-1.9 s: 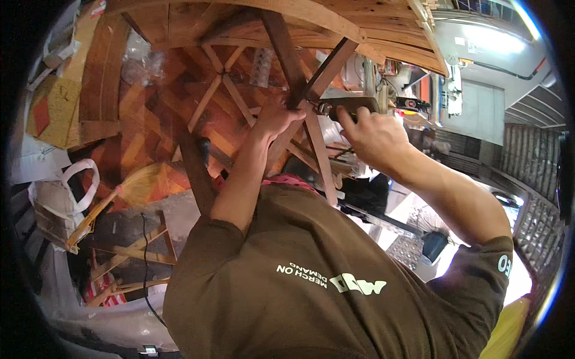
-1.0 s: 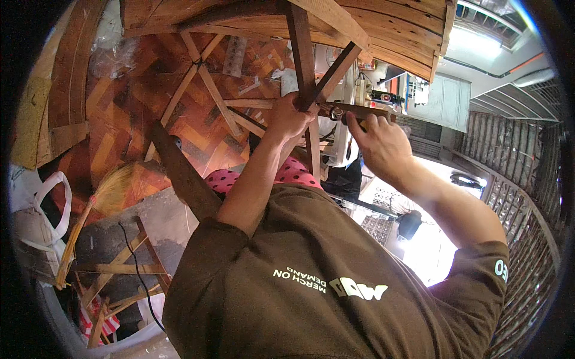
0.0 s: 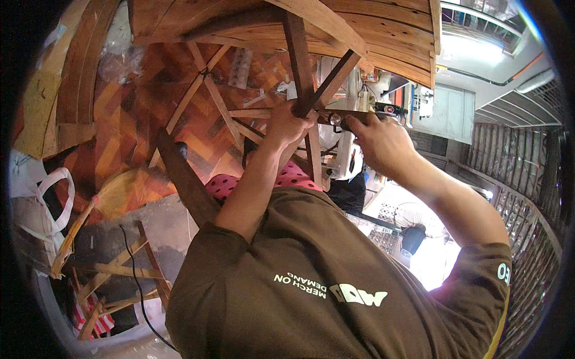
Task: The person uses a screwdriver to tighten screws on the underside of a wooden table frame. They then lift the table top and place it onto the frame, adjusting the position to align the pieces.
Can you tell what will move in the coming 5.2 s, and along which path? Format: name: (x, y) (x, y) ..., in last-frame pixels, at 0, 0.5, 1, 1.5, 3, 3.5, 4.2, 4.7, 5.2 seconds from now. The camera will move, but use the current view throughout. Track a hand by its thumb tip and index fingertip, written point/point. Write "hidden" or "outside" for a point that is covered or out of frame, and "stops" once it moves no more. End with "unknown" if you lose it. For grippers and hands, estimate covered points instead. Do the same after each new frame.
black and yellow ratchet screwdriver: (349, 123) (347, 129) (347, 125) (347, 124) (345, 125) (346, 123) (364, 130) (352, 178) (324, 184)
wooden table with crossed legs: (298, 47) (298, 48) (298, 49) (301, 49) (301, 49) (300, 49) (286, 45) (289, 58) (299, 63)
left hand: (311, 122)/(308, 110) (313, 124)/(310, 111) (313, 121)/(308, 111) (312, 123)/(309, 112) (314, 121)/(310, 112) (312, 123)/(308, 112) (304, 119)/(299, 102) (281, 112)/(274, 95) (280, 105)/(273, 87)
right hand: (356, 137)/(351, 114) (349, 139)/(350, 121) (347, 130)/(354, 124) (350, 131)/(356, 124) (346, 128)/(356, 135) (351, 138)/(357, 124) (374, 144)/(381, 135) (351, 184)/(347, 181) (325, 190)/(323, 185)

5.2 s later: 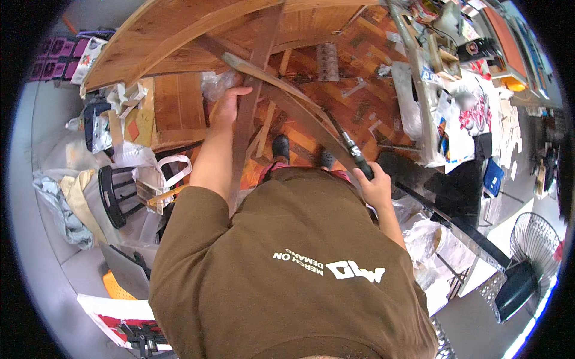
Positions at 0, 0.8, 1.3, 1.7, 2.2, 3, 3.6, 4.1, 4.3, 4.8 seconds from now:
black and yellow ratchet screwdriver: (361, 162) (388, 134) (342, 124) (260, 219) (247, 279) (266, 280) (276, 295) (261, 299) (258, 298) (242, 294)
wooden table with crossed legs: (247, 49) (163, 122) stops
left hand: (249, 88)/(251, 76) (196, 149)/(192, 142) (274, 163)/(274, 158) (240, 226)/(247, 221) (237, 280)/(238, 275) (251, 281)/(257, 276) (266, 301)/(269, 295) (252, 304)/(255, 298) (250, 302)/(252, 297) (240, 294)/(236, 293)
right hand: (356, 170)/(366, 166) (386, 141)/(391, 142) (339, 142)/(341, 134) (282, 225)/(268, 215) (267, 243)/(269, 237) (176, 220)/(179, 221) (190, 249)/(189, 248) (192, 249)/(192, 248) (192, 250)/(189, 251) (194, 256)/(188, 257)

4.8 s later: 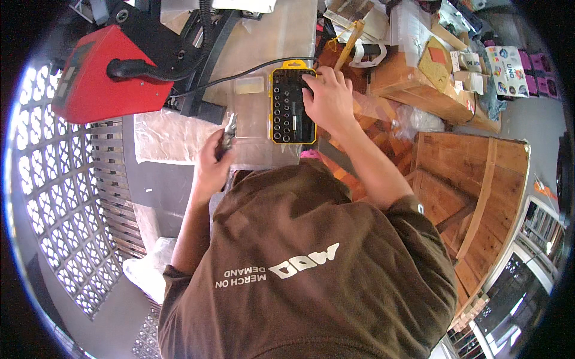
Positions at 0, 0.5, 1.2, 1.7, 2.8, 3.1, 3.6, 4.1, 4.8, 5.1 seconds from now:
black and yellow ratchet screwdriver: (225, 142) (281, 137) (296, 147) (321, 115) (310, 115) (310, 116) (315, 128) (315, 128) hidden hidden
yellow socket set case with clear lid: (293, 104) (293, 104) (293, 104) (293, 104) (293, 104) (293, 104) (291, 107) (286, 123) (300, 122) (296, 120)
left hand: (230, 146)/(226, 132) (285, 131)/(284, 125) (300, 120)/(295, 112) (294, 92)/(291, 83) (285, 79)/(285, 64) (284, 75)/(283, 60) (248, 133)/(231, 115) (233, 144)/(217, 134) (301, 156)/(305, 112) (297, 157)/(299, 106)
right hand: (310, 91)/(310, 79) (298, 114)/(290, 116) (291, 107)/(295, 104) (300, 111)/(309, 97) (306, 104)/(315, 102) (306, 101)/(314, 99) (311, 116)/(311, 116) (305, 134)/(305, 130) (317, 118)/(309, 118) (307, 119)/(307, 121)

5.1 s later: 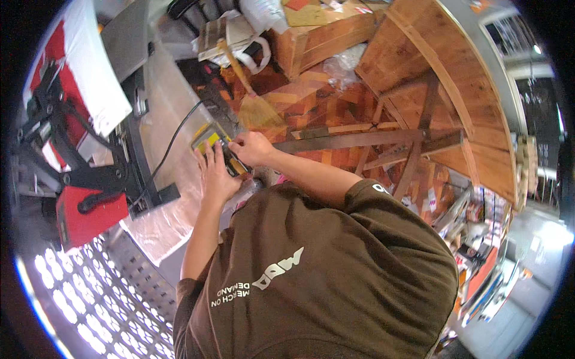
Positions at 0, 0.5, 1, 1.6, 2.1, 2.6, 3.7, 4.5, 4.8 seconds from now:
wooden table with crossed legs: (436, 103) (436, 103) (436, 103) (441, 121) (452, 124) (445, 131) (421, 156) (437, 158) (416, 162)
left hand: (248, 176)/(215, 142) (237, 167)/(223, 144) (376, 87)/(391, 84) (486, 105)/(487, 91) (500, 115)/(505, 106) (483, 134)/(495, 135) (430, 180)/(446, 180) (442, 165)/(454, 156) (400, 211)/(418, 206)
right hand: (229, 145)/(235, 145) (321, 168)/(320, 165) (405, 163)/(416, 167) (392, 157)/(389, 163) (398, 159)/(397, 161) (389, 157)/(397, 156) (374, 232)/(373, 229) (385, 238)/(379, 233) (421, 252)/(417, 239)

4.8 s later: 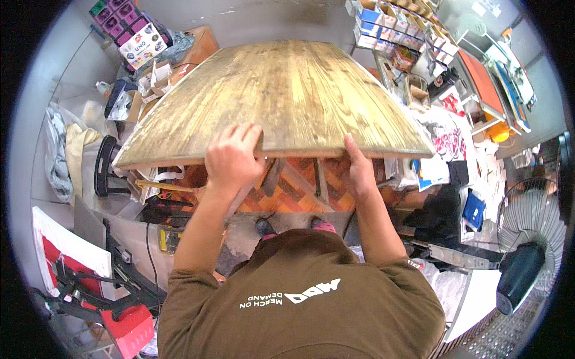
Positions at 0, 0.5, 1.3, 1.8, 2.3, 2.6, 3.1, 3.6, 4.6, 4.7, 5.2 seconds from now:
yellow socket set case with clear lid: (172, 240) (172, 240) (168, 260) (168, 264) (168, 266) (168, 266) (157, 273) (159, 281) stops
wooden table with crossed legs: (277, 103) (262, 111) (253, 114) (248, 100) (250, 81) (258, 80) (256, 76) (250, 102) (281, 204) (285, 212) (289, 262)
left hand: (255, 147)/(258, 127) (198, 218)/(188, 210) (184, 247)/(169, 242) (184, 250)/(171, 247) (185, 259)/(171, 254) (176, 257)/(159, 270) (168, 262)/(151, 272) (173, 247)/(167, 245) (212, 272)/(213, 256) (216, 281)/(216, 265) (236, 322)/(234, 305)
right hand: (345, 141)/(333, 139) (346, 157)/(337, 150) (342, 136)/(331, 134) (337, 85)/(323, 93) (336, 62)/(320, 73) (335, 59)/(320, 70) (351, 61)/(336, 69) (351, 109)/(334, 107) (363, 252)/(358, 240) (365, 261)/(359, 249) (368, 301)/(362, 290)

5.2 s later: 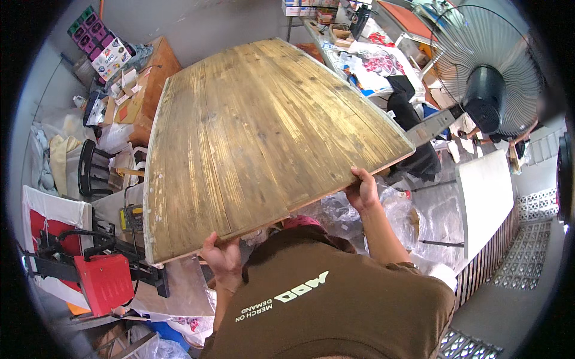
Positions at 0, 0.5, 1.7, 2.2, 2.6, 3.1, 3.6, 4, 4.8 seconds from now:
wooden table with crossed legs: (256, 139) (278, 185) (307, 268) (291, 251) (280, 228) (292, 250) (311, 265) (314, 292) (330, 333)
left hand: (213, 234)/(210, 216) (245, 281)/(241, 261) (300, 340)/(295, 322) (305, 336)/(306, 319) (313, 326)/(316, 314) (293, 329)/(293, 321) (302, 344)/(301, 337) outside outside
right hand: (354, 168)/(343, 163) (377, 213)/(367, 207) (410, 270)/(403, 262) (406, 271)/(397, 263) (402, 263)/(395, 261) (385, 279)/(376, 279) (389, 297)/(380, 295) (379, 333)/(372, 331) (385, 357)/(379, 354)

